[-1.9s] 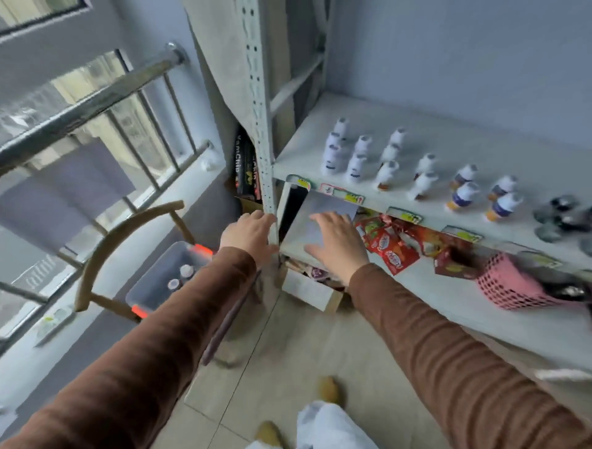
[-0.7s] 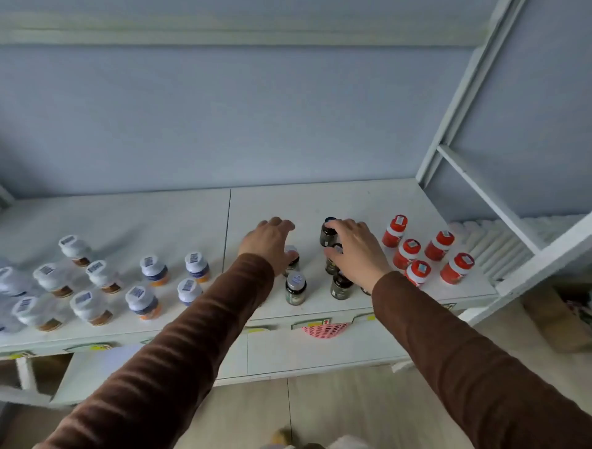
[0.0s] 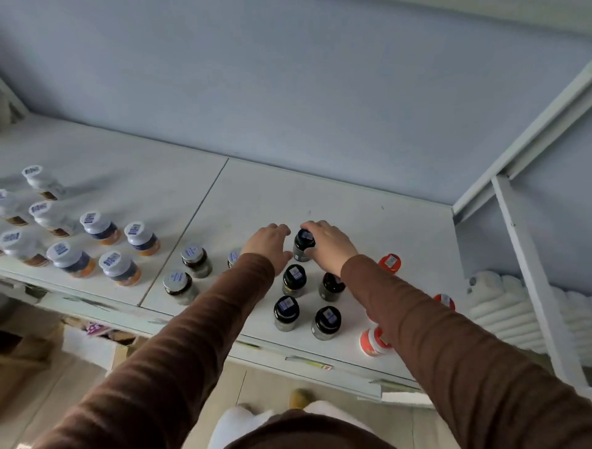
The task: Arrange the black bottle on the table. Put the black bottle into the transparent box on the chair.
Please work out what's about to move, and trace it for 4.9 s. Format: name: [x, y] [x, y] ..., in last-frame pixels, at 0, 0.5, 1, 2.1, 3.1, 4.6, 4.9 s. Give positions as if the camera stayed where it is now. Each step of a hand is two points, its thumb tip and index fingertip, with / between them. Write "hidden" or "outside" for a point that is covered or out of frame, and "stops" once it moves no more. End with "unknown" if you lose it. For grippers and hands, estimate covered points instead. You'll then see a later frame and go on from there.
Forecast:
black bottle with gold label: [303, 244] [303, 217] [289, 209] [257, 211] outside outside outside
left hand: [291, 250]/[287, 229] [306, 244]/[288, 222] [272, 211]/[304, 226] [255, 232]/[252, 219] outside outside outside
right hand: [309, 248]/[304, 226] [317, 209]/[306, 194] [289, 174]/[301, 187] [256, 193]/[254, 187] outside outside outside

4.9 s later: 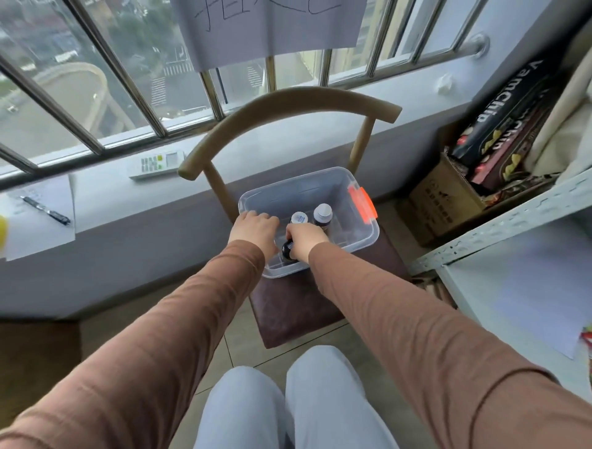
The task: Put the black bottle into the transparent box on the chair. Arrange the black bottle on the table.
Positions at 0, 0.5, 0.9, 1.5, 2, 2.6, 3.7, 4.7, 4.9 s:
black bottle with gold label: [289, 250] [302, 239] [302, 239] hidden hidden hidden hidden hidden hidden
left hand: [276, 242]/[275, 223] [336, 238]/[332, 214] unknown
right hand: [293, 247]/[291, 237] [405, 261]/[411, 223] unknown

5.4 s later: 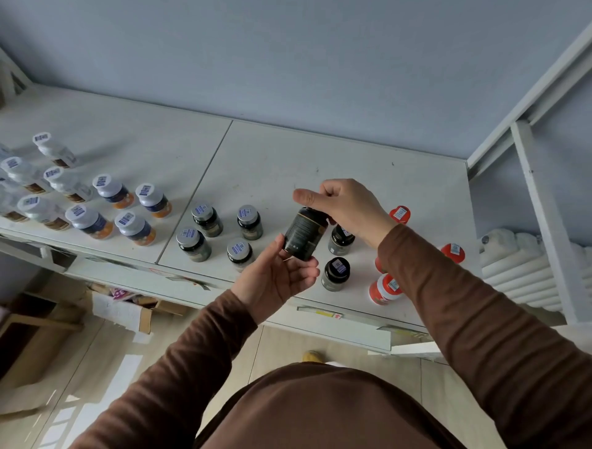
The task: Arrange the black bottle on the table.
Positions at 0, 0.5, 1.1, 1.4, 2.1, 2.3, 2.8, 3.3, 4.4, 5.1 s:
black bottle with gold label: [305, 232] [297, 222] [295, 256] [299, 259] stops
black bottle with gold label: [336, 273] [336, 273] [336, 273] [336, 273] [348, 257] [340, 243] [330, 241] [343, 268] stops
black bottle with gold label: [341, 240] [341, 240] [341, 240] [341, 240] [341, 240] [341, 240] [341, 240] [341, 240] [353, 210] [357, 188]
left hand: [284, 236]/[313, 250] [308, 250]/[280, 228] [291, 289]/[280, 259] [305, 296]/[300, 269] [343, 272]/[346, 269] [324, 246]/[356, 260] [340, 269]/[313, 246] [318, 300]/[314, 268] [352, 233]/[342, 212] [354, 204]/[353, 202]
right hand: [295, 191]/[329, 211] [314, 203]/[297, 190] [298, 259]/[289, 241] [329, 244]/[318, 230] [343, 220]/[359, 236] [341, 200]/[359, 225] [345, 226]/[334, 209] [350, 272]/[341, 253] [366, 195]/[361, 190] [368, 146]/[370, 171]

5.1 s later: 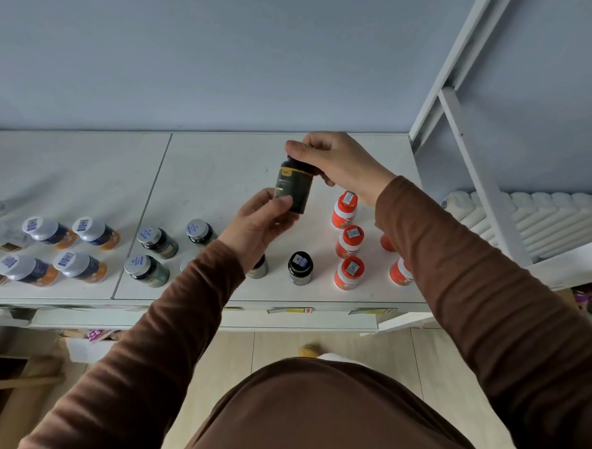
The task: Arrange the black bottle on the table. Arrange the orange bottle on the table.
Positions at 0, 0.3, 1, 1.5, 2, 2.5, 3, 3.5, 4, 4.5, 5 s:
black bottle with gold label: [293, 183] [287, 185] [301, 223] stops
orange and white bottle: [349, 273] [349, 273] [349, 273] [349, 273] [350, 274] [366, 272] [380, 258] [362, 273] stops
orange and white bottle: [349, 242] [349, 242] [349, 242] [349, 242] [349, 242] [349, 242] [349, 242] [349, 242] [356, 243] [349, 235] [372, 209]
left hand: [290, 201]/[292, 198] [301, 211]/[275, 194] [285, 239]/[284, 218] [335, 271]/[331, 245] [359, 314]/[336, 283] [387, 296]/[360, 279] [385, 273]/[377, 258] [364, 301]/[347, 271] [351, 269]/[343, 247] [351, 250]/[337, 223] [392, 230]/[372, 222]
right hand: [289, 141]/[300, 164] [298, 167]/[283, 151] [305, 223]/[298, 202] [359, 246]/[347, 236] [354, 279]/[346, 257] [386, 264]/[371, 244] [382, 230]/[388, 232] [369, 274]/[356, 256] [371, 253]/[363, 236] [362, 227]/[351, 213] [388, 182]/[386, 187]

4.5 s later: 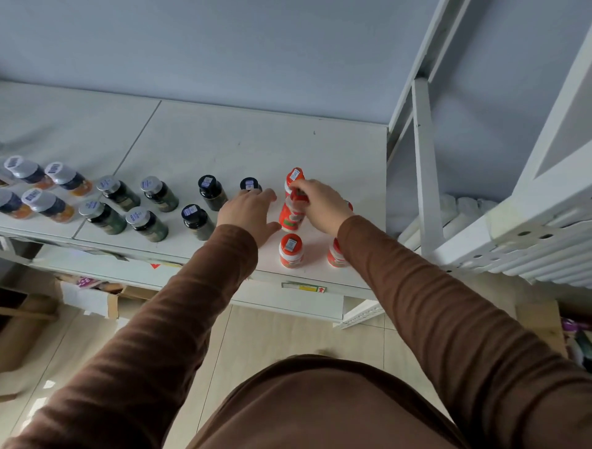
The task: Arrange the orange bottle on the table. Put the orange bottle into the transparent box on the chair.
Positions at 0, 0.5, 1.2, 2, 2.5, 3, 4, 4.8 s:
orange and white bottle: [293, 211] [301, 183] [286, 177] [293, 217] stops
orange and white bottle: [294, 180] [294, 180] [294, 180] [294, 180] [294, 180] [294, 165] [279, 168] outside
left hand: [281, 221]/[273, 195] [304, 201]/[296, 194] [303, 201]/[270, 176] [271, 223]/[270, 204] [282, 194]/[277, 170] [284, 190]/[273, 164] [291, 200]/[262, 170] outside
right hand: [297, 202]/[292, 188] [301, 153]/[311, 161] [298, 156]/[290, 136] [294, 220]/[288, 200] [295, 185]/[307, 155] [286, 159]/[301, 145] [266, 141]/[273, 132] outside

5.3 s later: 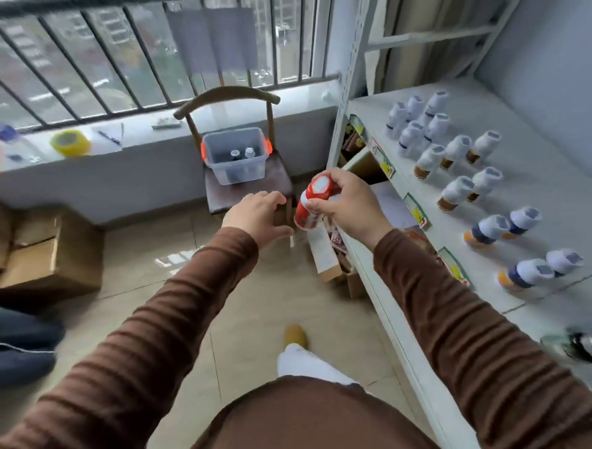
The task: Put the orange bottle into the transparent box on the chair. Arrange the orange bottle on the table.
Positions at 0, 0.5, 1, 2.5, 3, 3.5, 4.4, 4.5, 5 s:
orange and white bottle: [314, 201] [230, 102] [230, 118] hidden [220, 126] hidden hidden hidden hidden
left hand: [293, 231]/[283, 201] [220, 146]/[215, 135] [224, 138]/[223, 132] [246, 110]/[253, 102] [375, 238]/[401, 224] outside outside outside outside
right hand: [305, 204]/[315, 184] [227, 113]/[236, 100] [231, 127]/[240, 119] [272, 115]/[285, 107] [395, 267]/[431, 269] outside outside outside unknown

